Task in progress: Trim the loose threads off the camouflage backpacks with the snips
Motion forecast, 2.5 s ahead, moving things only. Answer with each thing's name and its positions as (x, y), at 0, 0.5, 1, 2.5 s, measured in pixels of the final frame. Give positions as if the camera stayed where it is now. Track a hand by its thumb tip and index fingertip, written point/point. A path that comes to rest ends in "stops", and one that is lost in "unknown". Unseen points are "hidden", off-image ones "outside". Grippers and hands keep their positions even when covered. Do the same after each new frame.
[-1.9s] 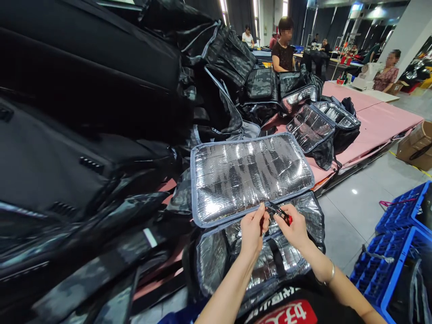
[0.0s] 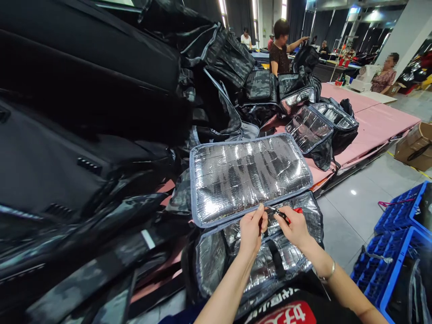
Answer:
camouflage backpack with foil and grey lining: (252, 216) (250, 191) (251, 198) (257, 224)
black and red thread snips: (281, 215) (290, 196) (285, 192) (292, 186)
left hand: (264, 204)/(268, 217) (265, 203)/(265, 215) (262, 213)/(262, 205) (258, 197)/(260, 202)
right hand: (278, 217)/(277, 216) (281, 201)/(280, 191) (284, 194)/(273, 192) (287, 193)/(278, 197)

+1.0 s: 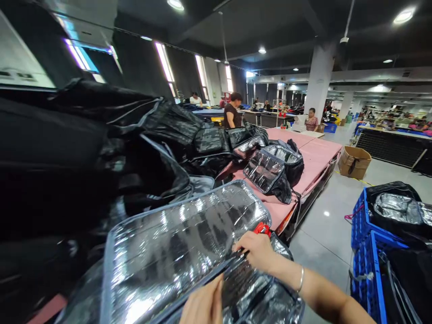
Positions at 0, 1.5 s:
camouflage backpack with foil and grey lining: (206, 270) (216, 306)
black and red thread snips: (248, 244) (252, 235)
left hand: (222, 285)/(221, 274) (215, 265)/(219, 272)

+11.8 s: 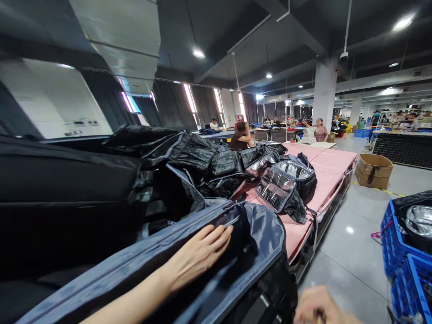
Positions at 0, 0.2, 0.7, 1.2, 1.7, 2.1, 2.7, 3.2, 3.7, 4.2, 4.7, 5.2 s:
camouflage backpack with foil and grey lining: (213, 274) (209, 280) (210, 294) (216, 303) (209, 315) (219, 309) (225, 309) (221, 316) (218, 322) outside outside outside
black and red thread snips: (319, 316) (318, 242) (246, 206) (255, 205) (266, 196) (274, 191) (225, 208) (177, 232) (168, 238) (166, 243) (186, 266) (181, 273)
left hand: (218, 247)/(231, 241) (213, 243)/(217, 245) (217, 264)/(223, 262) (251, 240)/(255, 237) (140, 299)/(139, 316) (95, 299)/(108, 282) (118, 279)/(129, 271) (131, 274)/(133, 283) (127, 282)/(131, 289) (128, 280)/(131, 289) (113, 308)/(127, 303) (113, 309)/(125, 305)
right hand: (294, 320)/outside (305, 237)/(301, 249) (245, 217)/(244, 213) (251, 218)/(252, 216) (262, 200)/(265, 203) (272, 193)/(271, 193) (223, 215)/(225, 217) (172, 242)/(176, 238) (164, 255)/(164, 248) (161, 254)/(162, 251) (174, 277)/(186, 267) (166, 286)/(177, 274)

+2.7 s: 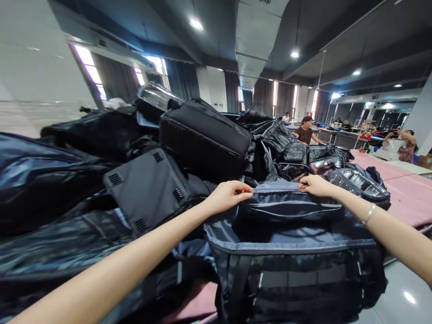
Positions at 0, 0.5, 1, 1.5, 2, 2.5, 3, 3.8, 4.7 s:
black and red thread snips: (303, 184) (279, 185) (273, 186) (273, 188) (282, 208) (278, 210) (279, 209) (318, 196) (308, 192)
left hand: (252, 194)/(252, 194) (255, 196)/(252, 201) (254, 198)/(252, 204) (255, 198)/(252, 204) (251, 207)/(253, 209) (252, 207)/(252, 209) (252, 208)/(253, 210) (292, 198)/(289, 204) (283, 199)/(280, 204)
right hand: (300, 189)/(301, 191) (276, 189)/(276, 188) (270, 194)/(269, 191) (270, 193)/(270, 191) (276, 210)/(281, 209) (271, 213)/(275, 210) (272, 209)/(276, 210) (316, 199)/(317, 202) (304, 199)/(304, 196)

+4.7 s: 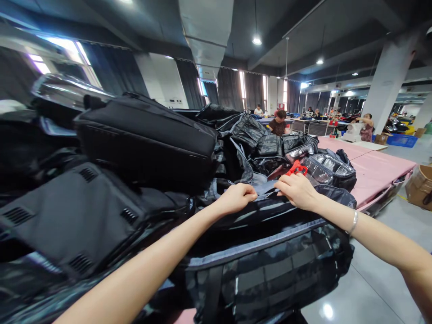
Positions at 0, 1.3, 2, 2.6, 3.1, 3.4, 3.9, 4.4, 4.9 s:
camouflage backpack with foil and grey lining: (270, 252) (269, 254) (270, 254) (273, 255) (271, 255) (266, 252) (261, 258) (261, 258) (263, 255)
black and red thread snips: (280, 184) (276, 188) (269, 191) (287, 187) (288, 185) (302, 193) (280, 213) stops
left hand: (255, 196)/(253, 202) (257, 199)/(256, 205) (257, 199)/(255, 207) (270, 207)/(264, 206) (271, 203)/(270, 206) (261, 205)/(261, 199) (259, 214)/(259, 213) (261, 214)/(261, 214) (264, 203)/(265, 204)
right hand: (276, 192)/(277, 189) (278, 193)/(274, 190) (270, 194)/(268, 194) (287, 193)/(283, 190) (285, 192)/(283, 191) (297, 198)/(295, 194) (277, 215)/(280, 212) (279, 214)/(281, 212) (279, 212)/(282, 212)

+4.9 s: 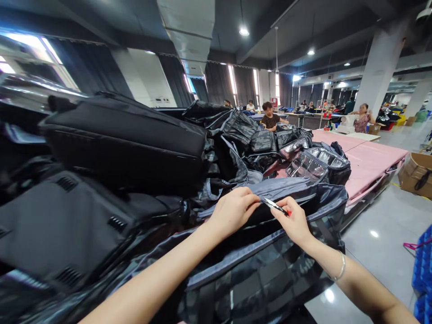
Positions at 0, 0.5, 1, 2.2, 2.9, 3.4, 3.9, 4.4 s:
left hand: (258, 201)/(258, 202) (258, 202)/(254, 209) (252, 202)/(251, 207) (250, 207)/(248, 211) (248, 201)/(246, 209) (249, 200)/(247, 208) (260, 196)/(256, 203) (250, 193)/(248, 198)

